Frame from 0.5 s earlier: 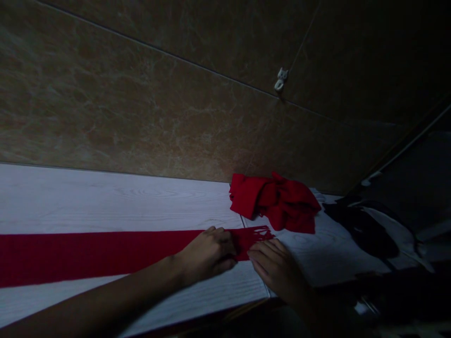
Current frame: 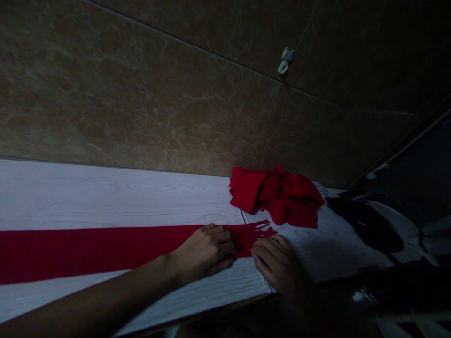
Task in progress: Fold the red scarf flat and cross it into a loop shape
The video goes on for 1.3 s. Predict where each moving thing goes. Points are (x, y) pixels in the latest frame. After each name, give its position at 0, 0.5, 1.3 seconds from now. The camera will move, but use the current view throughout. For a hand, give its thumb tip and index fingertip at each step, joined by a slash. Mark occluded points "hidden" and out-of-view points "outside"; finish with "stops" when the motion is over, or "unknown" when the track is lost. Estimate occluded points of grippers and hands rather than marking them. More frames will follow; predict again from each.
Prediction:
right hand: (257, 251)/(251, 256) (247, 253)/(242, 248) (255, 254)/(247, 260)

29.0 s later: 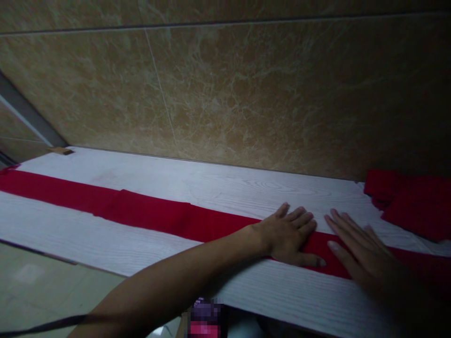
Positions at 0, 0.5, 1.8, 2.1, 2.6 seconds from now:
left hand: (326, 269)/(317, 222) (326, 265)/(315, 221) (318, 263)/(316, 222) (327, 269)/(316, 221) (325, 266)/(316, 221)

